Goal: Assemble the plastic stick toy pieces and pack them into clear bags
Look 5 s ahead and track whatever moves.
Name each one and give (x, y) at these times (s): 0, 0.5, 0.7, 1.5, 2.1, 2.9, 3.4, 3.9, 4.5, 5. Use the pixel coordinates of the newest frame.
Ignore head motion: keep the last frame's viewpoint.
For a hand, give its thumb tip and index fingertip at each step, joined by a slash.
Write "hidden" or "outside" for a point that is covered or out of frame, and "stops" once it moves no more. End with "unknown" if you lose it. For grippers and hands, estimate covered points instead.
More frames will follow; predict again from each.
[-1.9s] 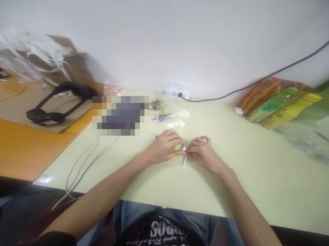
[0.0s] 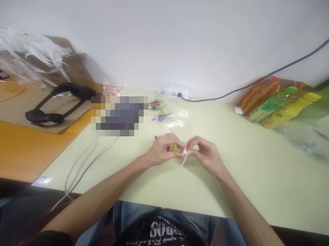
white plastic stick: (185, 159) (187, 160) (186, 150) (181, 155) hidden hidden hidden hidden hidden hidden
white round connector: (185, 152) (186, 154) (184, 145) (180, 150) (179, 149) hidden hidden (180, 148) hidden hidden
blue round connector: (201, 150) (201, 150) (201, 150) (202, 150) (202, 144) (187, 153) (187, 152) (187, 149) (186, 147) (186, 146)
blue plastic stick: (209, 160) (209, 160) (209, 160) (209, 160) (209, 160) (209, 160) (202, 153) (204, 144) (189, 148) (189, 148)
left hand: (188, 158)/(187, 151) (190, 162)/(187, 153) (187, 153)/(185, 145) (179, 152)/(186, 149) (175, 151)/(185, 150) (187, 156)/(192, 152) (188, 158)/(188, 151) (188, 154)/(189, 148) (187, 150)/(187, 145) (186, 151)/(186, 146)
right hand: (187, 151)/(189, 151) (187, 153)/(191, 153) (194, 145)/(197, 139) (202, 154)/(200, 151) (201, 147)/(199, 146) (198, 155)/(207, 152) (205, 155)/(207, 159) (201, 142)/(202, 145) (188, 149)/(188, 149) (189, 147)/(189, 149)

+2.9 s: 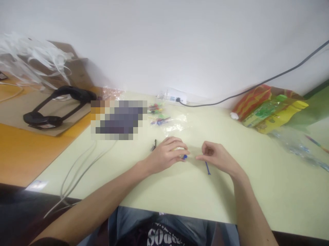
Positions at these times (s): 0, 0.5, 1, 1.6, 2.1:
blue round connector: (185, 157) (185, 156) (186, 153) (184, 151) (185, 150)
blue plastic stick: (207, 166) (200, 157) (201, 148) (187, 152) (187, 152)
left hand: (185, 160)/(190, 156) (186, 162)/(186, 155) (186, 158)/(187, 152) (185, 154)/(185, 150) (185, 155)/(184, 150)
right hand: (196, 159)/(205, 156) (203, 159)/(205, 163) (199, 146)/(200, 149) (187, 153)/(187, 153) (187, 151)/(188, 153)

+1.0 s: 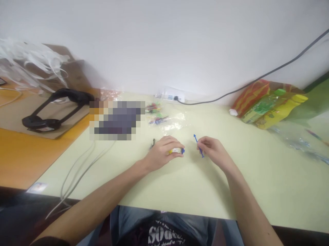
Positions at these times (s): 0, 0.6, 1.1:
blue plastic stick: (198, 146) (183, 150) (183, 149)
right hand: (197, 144)/(198, 147) (184, 151)/(184, 151) (184, 149)/(185, 151)

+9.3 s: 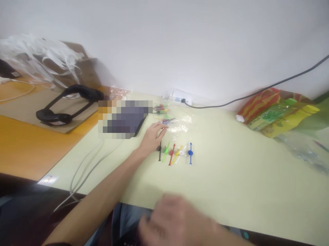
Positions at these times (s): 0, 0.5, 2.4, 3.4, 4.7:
black stick toy: (160, 150) (160, 150) (151, 145) (180, 147) (197, 136)
green stick toy: (166, 152) (166, 152) (154, 146) (185, 152) (188, 157)
clear plastic bag: (180, 127) (178, 128) (141, 167) (141, 167) (172, 152)
left hand: (165, 129)/(169, 129) (165, 130)/(168, 126) (121, 159)/(121, 148) (132, 154)/(134, 149) (168, 153)/(173, 152)
right hand: (146, 224)/(144, 222) (188, 126)/(191, 124) (153, 158)/(149, 153) (180, 155)/(176, 152) (201, 142)/(198, 131)

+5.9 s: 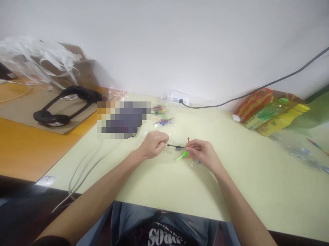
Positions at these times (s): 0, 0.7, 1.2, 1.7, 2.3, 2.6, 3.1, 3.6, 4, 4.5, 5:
black stick toy: (178, 147) (177, 146) (174, 152) (164, 153) (156, 154) (157, 150) (156, 151) (156, 151) (154, 148) (152, 150) (154, 149)
clear plastic bag: (169, 148) (171, 154) (169, 156) (161, 155) (157, 154) (159, 150) (158, 149) (158, 147) (158, 146) (155, 147) (162, 147)
left hand: (162, 143)/(162, 147) (168, 148)/(169, 152) (170, 148)/(171, 152) (156, 174)/(166, 142) (160, 165)/(165, 140) (164, 158)/(168, 136) (164, 158)/(169, 137) (162, 155)/(168, 137) (160, 157)/(163, 135) stops
right hand: (185, 148)/(186, 149) (184, 145)/(184, 148) (180, 151)/(177, 154) (173, 151)/(175, 152) (166, 151)/(163, 152) (168, 148)/(161, 151) (164, 149)/(160, 152) (161, 150)/(158, 152) (162, 147)/(162, 149) (161, 149)/(155, 152) (169, 142)/(163, 143)

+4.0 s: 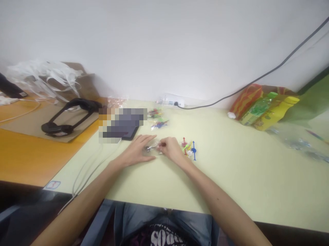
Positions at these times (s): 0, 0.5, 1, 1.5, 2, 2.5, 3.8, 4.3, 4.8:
green stick toy: (186, 149) (186, 149) (186, 149) (179, 150) (174, 146) (179, 140) (151, 150) stops
red stick toy: (184, 143) (184, 143) hidden hidden hidden (175, 143) (180, 141) (180, 141) (177, 142)
clear plastic bag: (154, 148) (151, 149) (157, 148) (163, 145) (162, 146) (160, 146) (156, 148) (156, 148) (159, 147)
right hand: (158, 148)/(158, 150) (157, 150)/(151, 154) (164, 143)/(158, 144) (175, 155)/(176, 152) (176, 146)/(175, 149) (185, 134)/(184, 136) (160, 149)/(160, 154) (158, 151)/(158, 156) (182, 141)/(184, 141)

